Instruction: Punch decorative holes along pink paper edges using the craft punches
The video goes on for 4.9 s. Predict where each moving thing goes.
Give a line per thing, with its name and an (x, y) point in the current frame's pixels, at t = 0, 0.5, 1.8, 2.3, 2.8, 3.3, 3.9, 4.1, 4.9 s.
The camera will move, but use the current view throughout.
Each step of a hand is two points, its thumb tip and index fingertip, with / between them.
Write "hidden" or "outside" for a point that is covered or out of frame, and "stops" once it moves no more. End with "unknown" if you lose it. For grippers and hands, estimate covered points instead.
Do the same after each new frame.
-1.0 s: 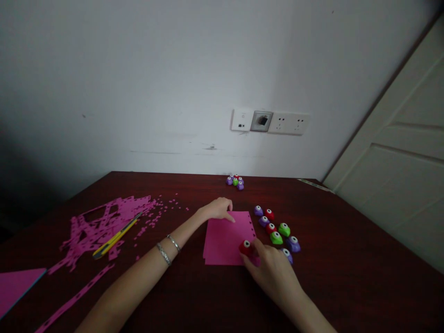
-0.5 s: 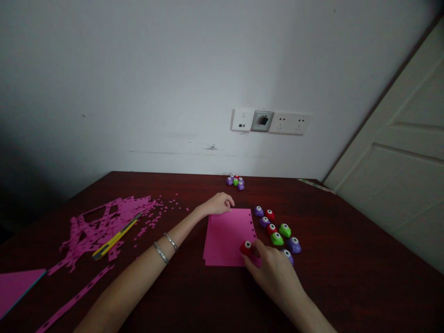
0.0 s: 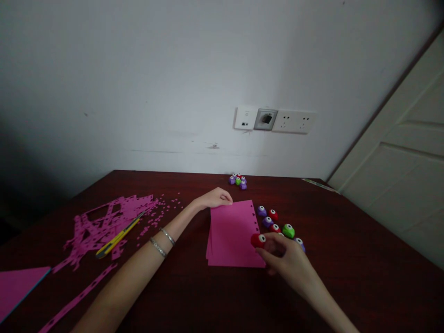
pink paper sheet with punched holes: (234, 229) (233, 220) (235, 225) (235, 231) (236, 237) stops
red craft punch: (258, 240) (259, 245) (256, 249) (252, 253) (251, 253) (250, 254) stops
left hand: (232, 205)/(233, 206) (227, 198)/(229, 198) (228, 202)/(231, 203) (231, 207)/(233, 208) (238, 236)/(248, 212) (235, 251)/(245, 218) (234, 250)/(246, 220) (237, 245)/(248, 216) (256, 239)/(244, 252)
right hand: (257, 246)/(256, 242) (260, 250)/(265, 257) (255, 253)/(260, 258) (251, 258)/(257, 262) (251, 265)/(257, 263) (252, 264)/(258, 265) (251, 264)/(257, 265) (254, 260)/(261, 260) (248, 245)/(261, 262)

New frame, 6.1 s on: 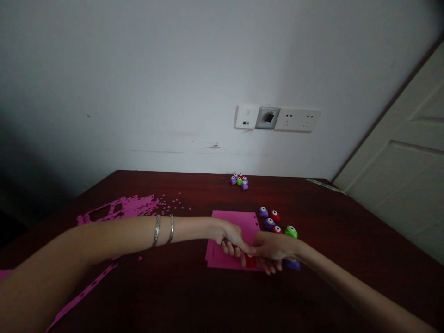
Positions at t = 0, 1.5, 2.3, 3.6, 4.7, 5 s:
pink paper sheet with punched holes: (237, 228) (237, 228) (238, 235) (243, 224) (245, 219) (245, 219)
red craft punch: (250, 261) (248, 262) (250, 258) (256, 249) (259, 248) (259, 248)
left hand: (258, 258)/(240, 264) (238, 245)/(230, 243) (239, 244)/(230, 242) (228, 211)/(224, 219) (230, 216)/(230, 215) (230, 216)/(230, 215)
right hand: (241, 252)/(261, 271) (247, 255)/(261, 271) (250, 261)/(257, 269) (253, 254)/(257, 258) (257, 251)/(263, 258) (257, 252)/(263, 258)

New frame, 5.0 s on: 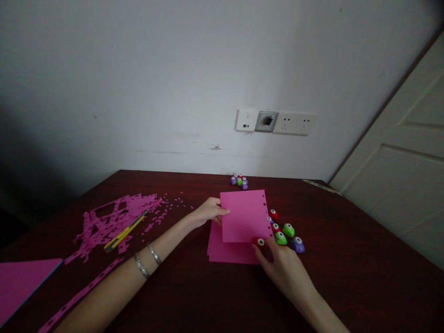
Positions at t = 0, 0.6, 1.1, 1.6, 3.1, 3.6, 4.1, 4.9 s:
pink paper sheet with punched holes: (245, 216) (243, 215) (239, 209) (238, 219) (235, 232) stops
red craft punch: (259, 242) (258, 244) (255, 248) (299, 224) (306, 237) stops
left hand: (231, 213)/(231, 213) (229, 212)/(229, 211) (226, 205)/(225, 205) (225, 214)/(224, 214) (224, 220)/(216, 225) (227, 188)/(227, 189) (235, 184)/(232, 181) (236, 183)/(232, 184)
right hand: (257, 246)/(262, 253) (255, 247)/(262, 254) (253, 250)/(260, 258) (293, 225)/(304, 237) (305, 227)/(310, 237) (267, 245)/(271, 255) stops

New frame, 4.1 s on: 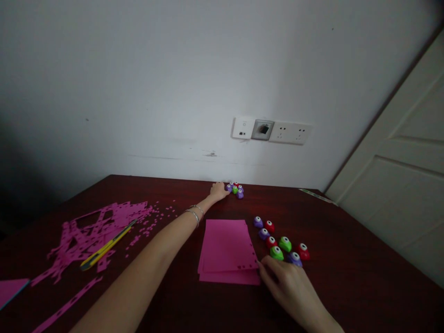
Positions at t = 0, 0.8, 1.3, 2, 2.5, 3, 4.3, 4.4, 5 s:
pink paper sheet with punched holes: (228, 245) (228, 245) (228, 245) (228, 245) (228, 245) (227, 244) (229, 237) (229, 232) (231, 228)
purple craft punch: (229, 189) (229, 188) (224, 206) (225, 225) (229, 224) (247, 254) (250, 261) stops
left hand: (231, 193)/(227, 189) (232, 192)/(228, 193) (225, 210)/(223, 204) (224, 226)/(224, 223) (229, 228)/(226, 220) (214, 230)/(213, 222) (213, 214)/(213, 215) (211, 212)/(211, 213) (212, 211)/(210, 211)
right hand: (261, 265)/(264, 277) (261, 265)/(264, 276) (256, 256)/(255, 264) (223, 224)/(228, 231) (229, 223)/(232, 230) (247, 252)/(248, 255) (250, 266)/(250, 265) (249, 265)/(253, 269) (248, 264)/(256, 273)

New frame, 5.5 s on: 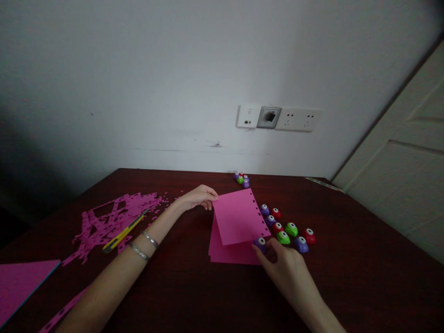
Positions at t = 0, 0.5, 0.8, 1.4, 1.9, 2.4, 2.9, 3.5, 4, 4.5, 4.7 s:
pink paper sheet with punched holes: (239, 216) (240, 217) (239, 216) (239, 217) (240, 225) (237, 231) stops
purple craft punch: (260, 244) (260, 244) (260, 244) (260, 245) (254, 250) (250, 256) (249, 256) (247, 256) (247, 256) (248, 257) (249, 259)
left hand: (220, 200)/(220, 201) (220, 201)/(219, 201) (219, 200)/(218, 201) (219, 201)/(219, 202) (222, 206)/(221, 207) (218, 207)/(218, 204) (231, 251)/(236, 216) (230, 250)/(236, 217) (236, 224)/(237, 220) (248, 231)/(238, 243) (256, 246)/(243, 257)
right hand: (256, 246)/(264, 255) (257, 246)/(265, 256) (256, 246)/(265, 257) (257, 247)/(265, 257) (251, 252)/(259, 260) (248, 266)/(258, 265) (253, 264)/(258, 268) (251, 263)/(256, 268) (250, 254)/(257, 263) (245, 245)/(261, 264) (244, 249)/(259, 265)

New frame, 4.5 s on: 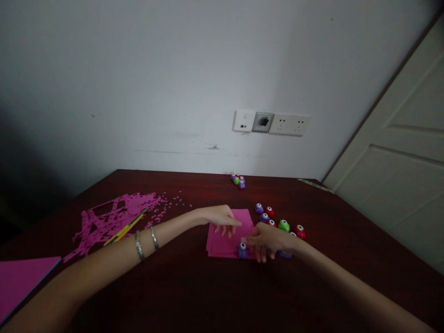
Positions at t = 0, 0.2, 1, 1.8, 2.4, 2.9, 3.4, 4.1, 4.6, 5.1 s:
left hand: (243, 226)/(234, 237) (250, 239)/(239, 250) (252, 249)/(234, 254) (250, 249)/(233, 254) (250, 249)/(233, 251) (251, 247)/(234, 255) (250, 251)/(233, 251) (245, 242)/(232, 248) (245, 247)/(231, 254) (234, 229)/(227, 232)
right hand: (241, 238)/(255, 256) (239, 242)/(253, 257) (240, 246)/(252, 257) (243, 245)/(250, 251) (245, 245)/(251, 252) (245, 246)/(251, 252) (242, 248)/(254, 253) (241, 244)/(255, 254) (241, 244)/(258, 254) (243, 241)/(258, 253)

